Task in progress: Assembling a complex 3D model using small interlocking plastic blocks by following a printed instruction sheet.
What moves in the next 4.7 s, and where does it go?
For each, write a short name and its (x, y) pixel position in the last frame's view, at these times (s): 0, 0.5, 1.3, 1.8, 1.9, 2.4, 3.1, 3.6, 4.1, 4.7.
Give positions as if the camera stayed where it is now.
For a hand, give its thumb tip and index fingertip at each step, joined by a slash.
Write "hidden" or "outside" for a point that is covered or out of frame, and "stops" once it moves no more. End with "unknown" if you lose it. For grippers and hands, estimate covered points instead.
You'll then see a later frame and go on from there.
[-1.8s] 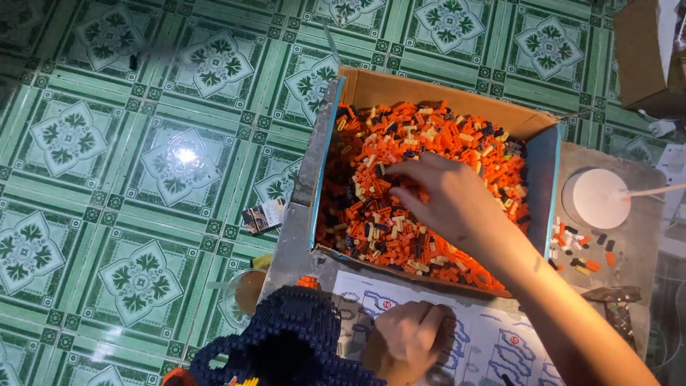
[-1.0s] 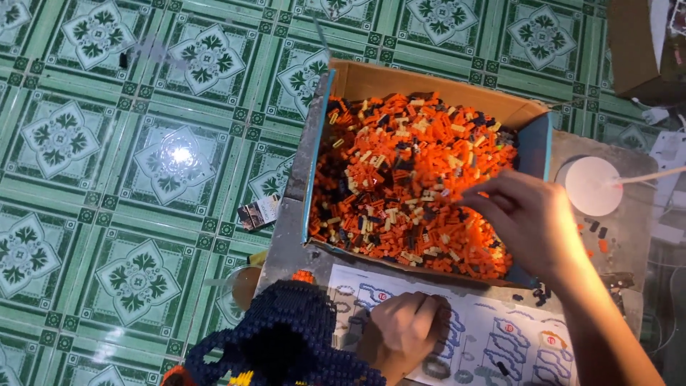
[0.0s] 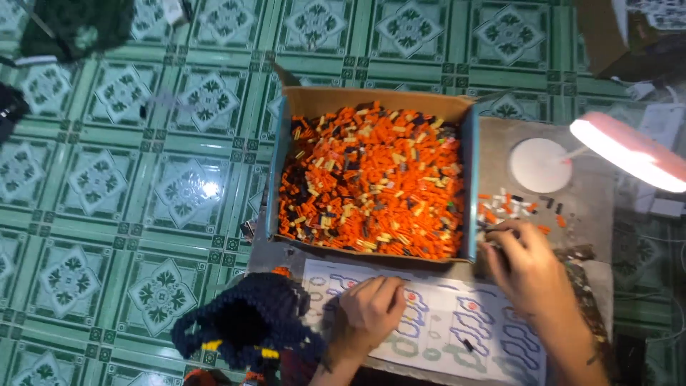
small dark block: hidden hidden hidden (346, 206) (364, 199) hidden hidden hidden hidden hidden
left hand: (395, 288)/(400, 286) (396, 279)/(391, 274) (398, 294)/(396, 281) (389, 275)/(378, 271) (387, 271)/(377, 269) (385, 286)/(380, 260) (378, 270)/(373, 258) (383, 277)/(377, 276) (379, 278)/(379, 280) (376, 280)/(377, 276)
right hand: (490, 251)/(492, 237) (429, 298)/(424, 283) (286, 212)/(288, 206) (358, 220)/(355, 207) (376, 216)/(379, 208) (410, 241)/(411, 228) (404, 246)/(400, 244) (464, 272)/(446, 256) (465, 330)/(469, 322) (462, 350)/(466, 339)

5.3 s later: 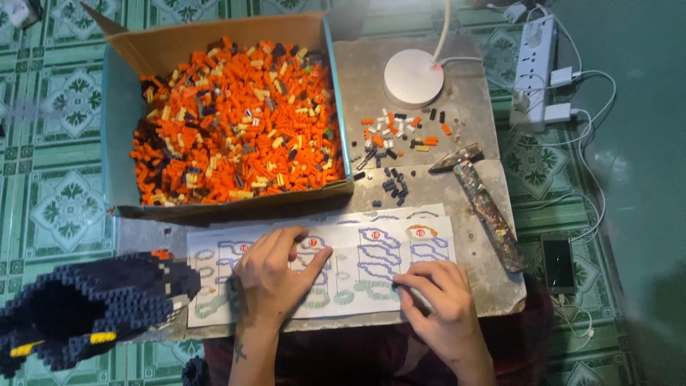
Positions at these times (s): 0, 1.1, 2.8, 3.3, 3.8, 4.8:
small navy block: (396, 282) (370, 281) hidden hidden (380, 321) (380, 290)
left hand: (324, 249)/(306, 234) (321, 321)/(325, 290) (319, 105)/(316, 111) (318, 102)/(314, 105) (315, 104)/(318, 105) (298, 112)/(297, 107)
right hand: (403, 299)/(398, 282) (374, 286)/(373, 279) unknown

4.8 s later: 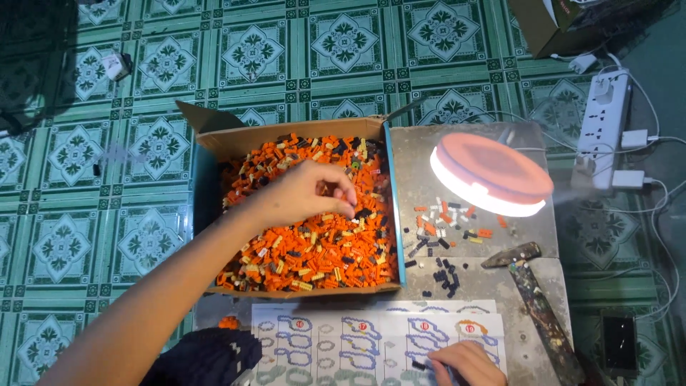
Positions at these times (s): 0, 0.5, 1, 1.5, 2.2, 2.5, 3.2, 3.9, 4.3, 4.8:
small navy block: (419, 365) (420, 353) (416, 348) (418, 346) (426, 338) (433, 337) (436, 338) hidden hidden hidden
dark block, base of a small assembly: (353, 208) hidden hidden hidden (378, 364) (378, 364) (378, 364) (378, 364) (367, 365) (399, 358)
left hand: (350, 214)/(349, 208) outside outside (382, 375)/(386, 372) unknown
right hand: (433, 364)/(430, 360) (432, 361)/(430, 349) (421, 357)/(419, 350) (426, 345)/(422, 347) (431, 342)/(426, 340) (437, 342)/(435, 336) (436, 348)/(441, 341) (389, 384)/(390, 375) (393, 384)/(392, 375) (433, 372)/(431, 355)

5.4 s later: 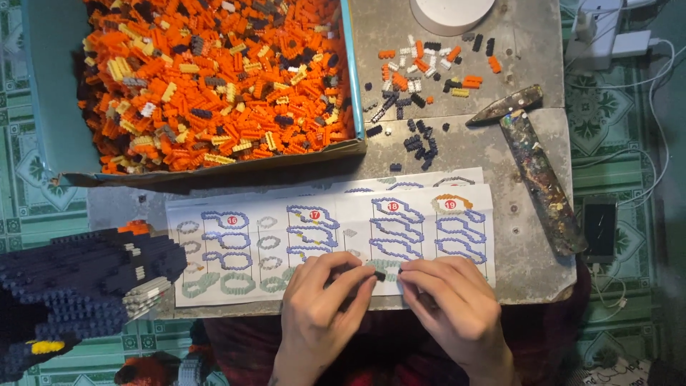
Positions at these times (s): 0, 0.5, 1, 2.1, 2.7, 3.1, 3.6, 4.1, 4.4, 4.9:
small navy block: hidden hidden hidden hidden (411, 150) (411, 195) (410, 248) (391, 271) hidden hidden
right hand: (403, 289)/(404, 279) (399, 288)/(399, 277) (397, 293)/(399, 284) (394, 302)/(390, 287) (427, 155)/(419, 142) (419, 151)/(419, 139) (421, 266)/(419, 253) (399, 288)/(397, 274) (397, 287)/(395, 274) (396, 287)/(392, 273)

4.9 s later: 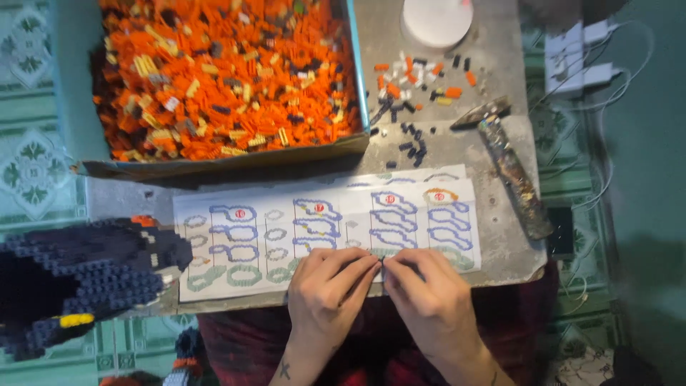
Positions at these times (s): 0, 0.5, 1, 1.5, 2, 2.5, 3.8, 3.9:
right hand: (390, 277)/(387, 262) (412, 204)/(405, 193) (377, 95)/(377, 89) (442, 224)/(438, 205) (415, 279)/(416, 266) (410, 275)/(411, 265) (400, 274)/(402, 264) (400, 275)/(402, 263)

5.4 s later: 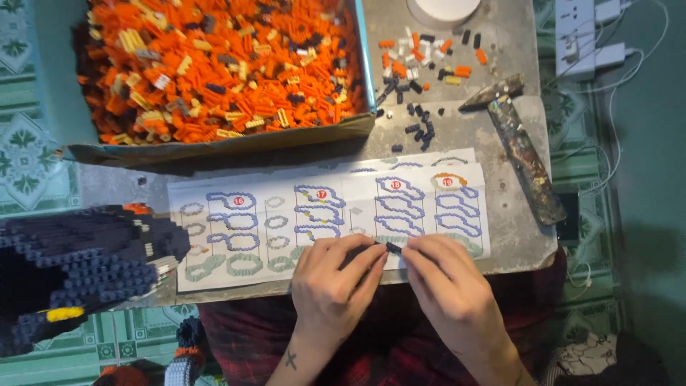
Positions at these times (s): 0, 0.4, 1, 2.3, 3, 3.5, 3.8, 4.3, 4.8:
dark block, base of a small assembly: (392, 248) (392, 249) (384, 251) (381, 246) (388, 247) (377, 262) (381, 255) (389, 248) (388, 248)
small navy block: hidden hidden (423, 114) (432, 234) (435, 234) (432, 233) (433, 234) (399, 250) (396, 249)
left hand: (379, 257)/(380, 245) (378, 259)/(380, 247) (375, 256)/(372, 245) (359, 262)/(346, 233) (379, 257)/(377, 241) (372, 265)/(370, 250) (374, 260)/(373, 245) (378, 255)/(379, 241) (377, 256)/(378, 241)
right hand: (405, 267)/(404, 251) (402, 272)/(401, 256) (436, 128)/(430, 117) (432, 246)/(439, 237) (435, 249)/(439, 237) (438, 247)/(441, 235) (437, 246)/(440, 235) (407, 266)/(408, 251) (402, 266)/(403, 250)

